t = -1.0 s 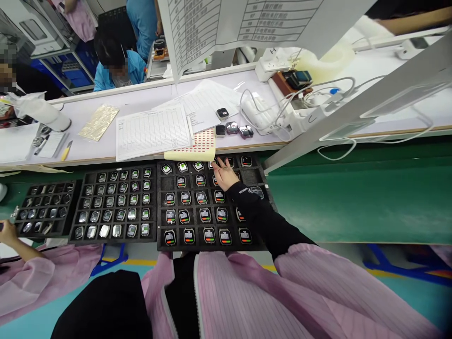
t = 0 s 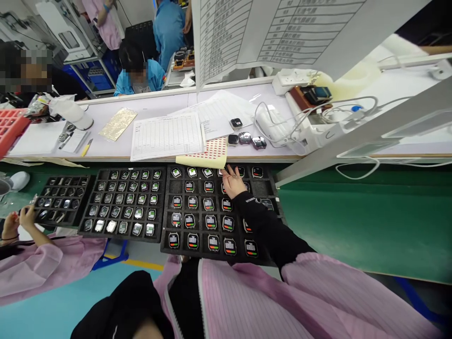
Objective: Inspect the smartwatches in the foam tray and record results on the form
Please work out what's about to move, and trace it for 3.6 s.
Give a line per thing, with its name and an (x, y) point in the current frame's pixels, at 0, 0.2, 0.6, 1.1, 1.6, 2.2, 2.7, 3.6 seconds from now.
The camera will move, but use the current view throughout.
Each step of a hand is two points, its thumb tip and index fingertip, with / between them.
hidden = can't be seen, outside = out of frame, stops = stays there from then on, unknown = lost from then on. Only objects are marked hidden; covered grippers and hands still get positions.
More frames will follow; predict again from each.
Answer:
right hand: (223, 176)/(217, 170) (223, 176)/(217, 170) (210, 177)/(204, 173) (205, 176)/(199, 172) (192, 180)/(189, 173) (184, 180)/(180, 176) (177, 179)/(174, 174) (186, 184)/(180, 180)

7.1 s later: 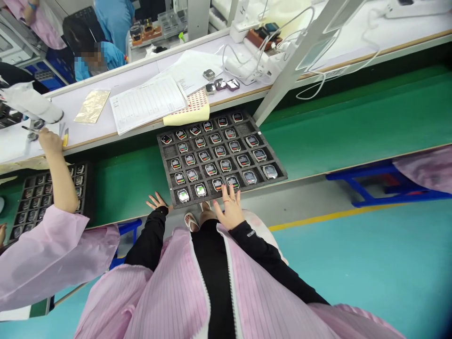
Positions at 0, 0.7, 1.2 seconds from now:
right hand: (216, 201)/(224, 184) (236, 192)/(251, 178) (254, 185)/(268, 174)

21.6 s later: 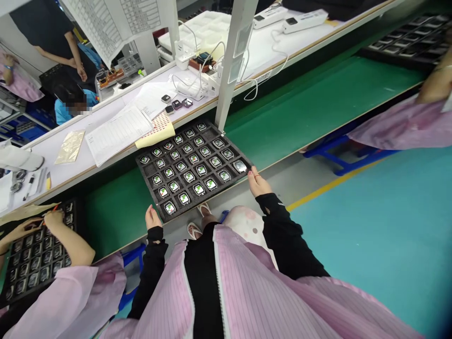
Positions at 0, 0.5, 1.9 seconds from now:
black foam tray of smartwatches: (189, 165) (189, 164) (187, 153)
square smartwatch: (169, 208) (169, 208) (177, 171)
square smartwatch: (239, 167) (239, 167) (210, 151)
right hand: (249, 172)/(250, 167) (243, 164)/(244, 161) (210, 142)/(204, 150)

